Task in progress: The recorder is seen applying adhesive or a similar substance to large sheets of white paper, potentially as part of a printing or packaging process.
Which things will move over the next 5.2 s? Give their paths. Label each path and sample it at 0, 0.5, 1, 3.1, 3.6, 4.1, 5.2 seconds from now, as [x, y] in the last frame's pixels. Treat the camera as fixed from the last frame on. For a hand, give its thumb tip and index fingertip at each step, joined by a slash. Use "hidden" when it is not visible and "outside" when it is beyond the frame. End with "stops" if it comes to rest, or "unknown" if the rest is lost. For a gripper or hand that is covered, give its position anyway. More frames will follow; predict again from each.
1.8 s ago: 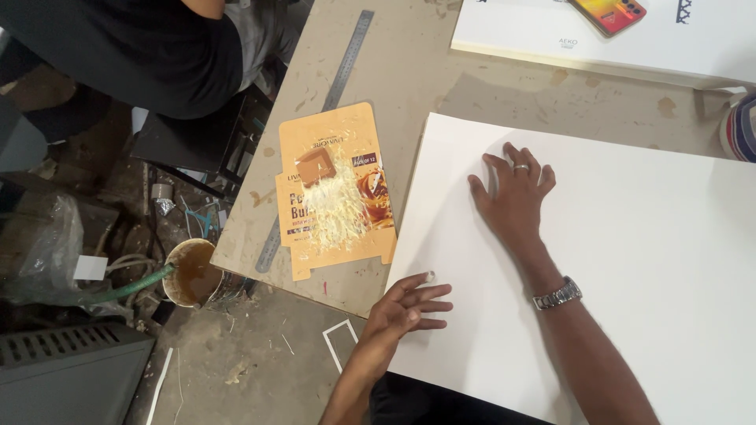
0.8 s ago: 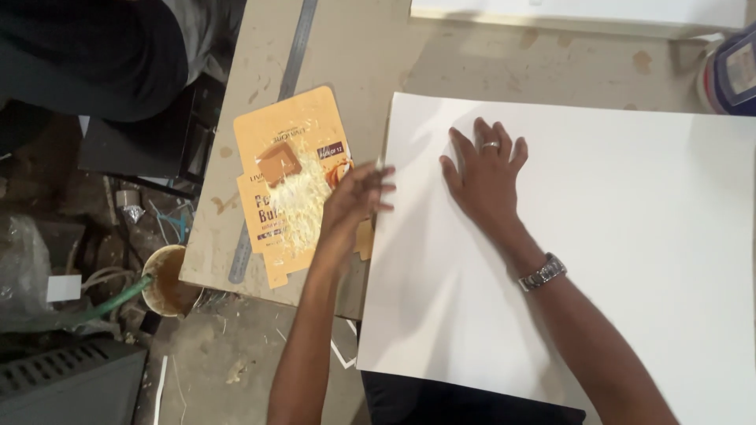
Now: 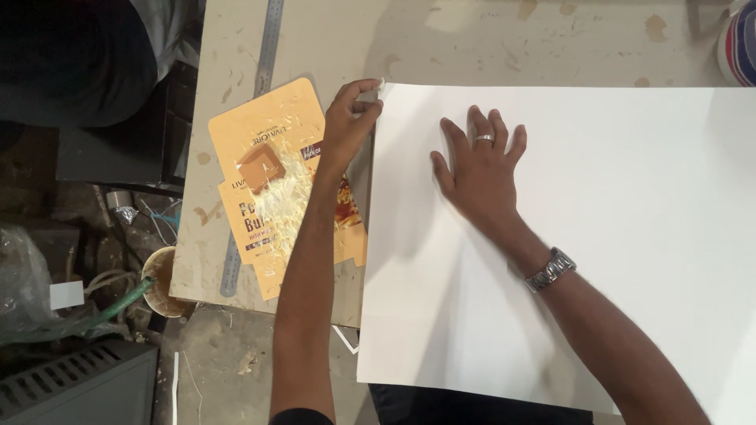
left hand: [380, 105]/[379, 84] [367, 112]/[375, 95] [375, 102]/[383, 89] [345, 366]/[362, 366] [334, 358]/[353, 342] [365, 109]/[359, 105] [374, 268]/[383, 260]

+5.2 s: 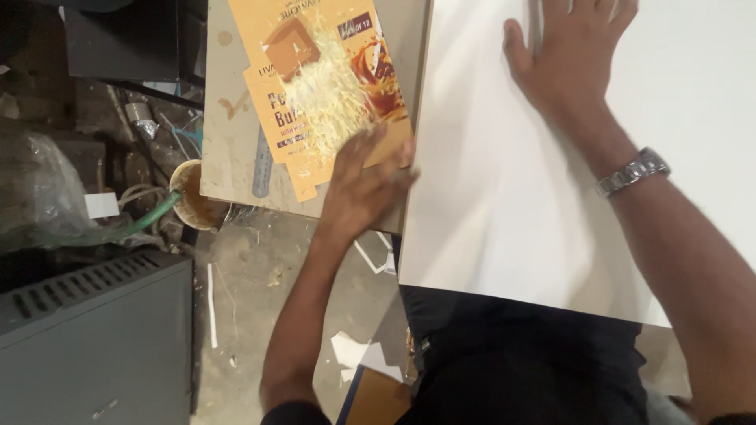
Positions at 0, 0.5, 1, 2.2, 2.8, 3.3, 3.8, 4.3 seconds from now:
left hand: [405, 178]/[417, 166] [385, 299]/[404, 292] [429, 338]/[426, 270] [426, 328]/[400, 303] [421, 320]/[403, 307] [415, 321]/[406, 311] [503, 332]/[518, 271] [489, 324]/[504, 261]

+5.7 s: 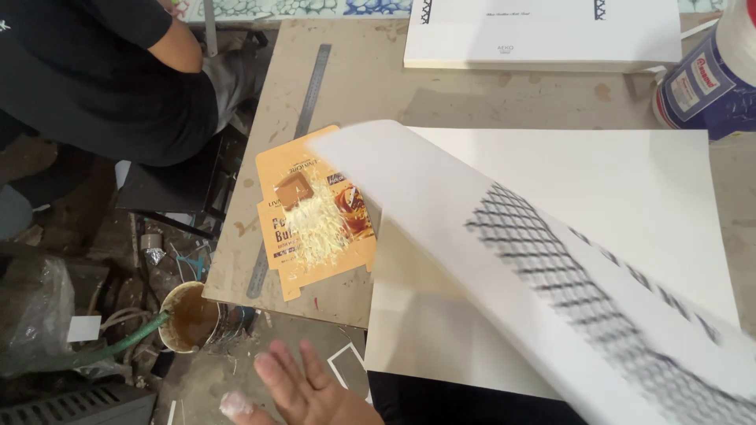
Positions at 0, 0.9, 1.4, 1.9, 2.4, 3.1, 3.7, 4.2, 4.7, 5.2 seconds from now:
large white sheet with black lattice print: [555, 272] [600, 57] [602, 60] [590, 68] [584, 38] [548, 5] stops
left hand: outside/[241, 383] [466, 325]/[427, 265] [471, 355]/[424, 294] [482, 335]/[438, 276] [514, 332]/[445, 262] [513, 333]/[465, 275] [435, 341]/[396, 305] [380, 357]/[342, 341] stops
right hand: [521, 343]/[516, 301] [521, 91]/[527, 87] [529, 89]/[533, 80] [522, 96]/[526, 92] [510, 79]/[514, 83] [465, 183]/[476, 146] [466, 212]/[470, 197] [467, 211]/[471, 197] [641, 197]/[679, 179] [672, 215]/[720, 203]

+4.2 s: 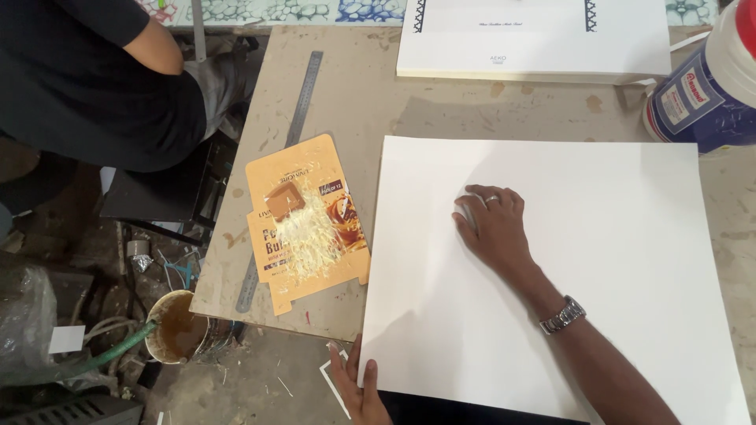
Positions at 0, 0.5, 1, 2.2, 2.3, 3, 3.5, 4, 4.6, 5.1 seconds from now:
left hand: [371, 361]/[334, 346] [372, 366]/[332, 347] [372, 364]/[334, 346] [373, 359]/[337, 339] [372, 360]/[334, 341] [428, 364]/[392, 320] [478, 387]/[588, 355] [506, 387]/[467, 327] [423, 349]/[390, 325] [420, 350]/[392, 325]
right hand: [457, 217]/[461, 202] [625, 203]/[660, 186] [655, 221]/[700, 209] [656, 224]/[688, 219] [654, 223]/[691, 214] [661, 219]/[702, 207] [675, 205]/[714, 189] [656, 221]/[698, 204] stops

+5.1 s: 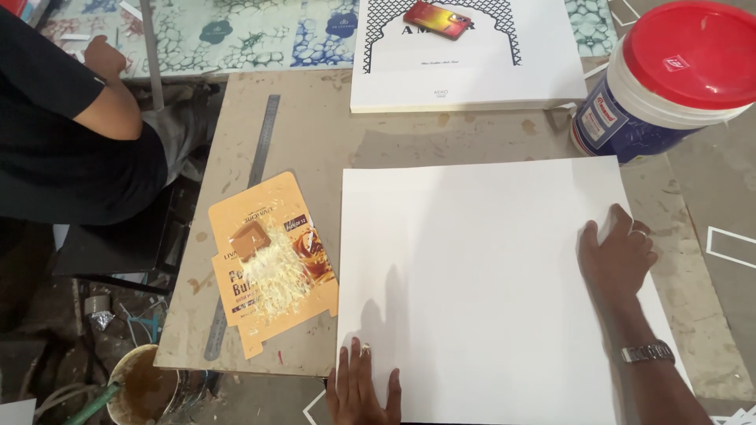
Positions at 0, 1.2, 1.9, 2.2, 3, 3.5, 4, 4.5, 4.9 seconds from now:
left hand: [392, 372]/[363, 349] [386, 375]/[363, 353] [389, 390]/[361, 360] [394, 399]/[363, 360] [378, 357]/[348, 333] [382, 361]/[350, 335] [381, 355]/[350, 331] [389, 348]/[360, 326] [389, 343]/[367, 321]
right hand: [589, 227]/[620, 209] [590, 237]/[610, 217] [585, 332]/[605, 319] [581, 331]/[600, 309] outside/[501, 422] [416, 403]/[432, 373] outside [541, 210]/[547, 196] [521, 202]/[522, 196]

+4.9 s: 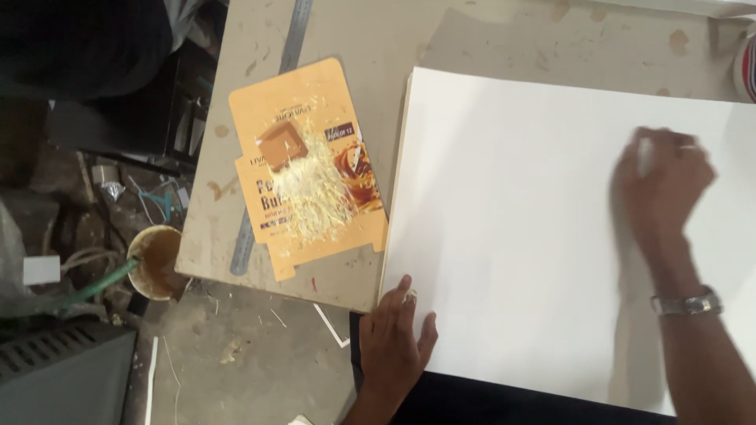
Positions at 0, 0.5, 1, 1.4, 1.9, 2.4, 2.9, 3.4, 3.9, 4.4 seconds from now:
orange flattened carton with glue: [306, 168] [306, 168] [314, 165] [318, 163] [319, 169] stops
left hand: [431, 315]/[411, 294] [367, 274]/[339, 243] [278, 153]/[258, 116] [285, 146]/[272, 93] [288, 136]/[284, 87] [292, 128]/[298, 74] [297, 154]/[300, 120] [316, 202]/[307, 175] [311, 237]/[303, 222] [308, 248]/[310, 222]
right hand: [628, 161]/[632, 152] [517, 179]/[511, 167] [512, 181]/[511, 167] [513, 182]/[514, 169] [515, 184]/[513, 169] [513, 186]/[513, 170] [513, 184]/[514, 169] [506, 183]/[509, 166] [502, 192]/[519, 162] [496, 192]/[515, 158]

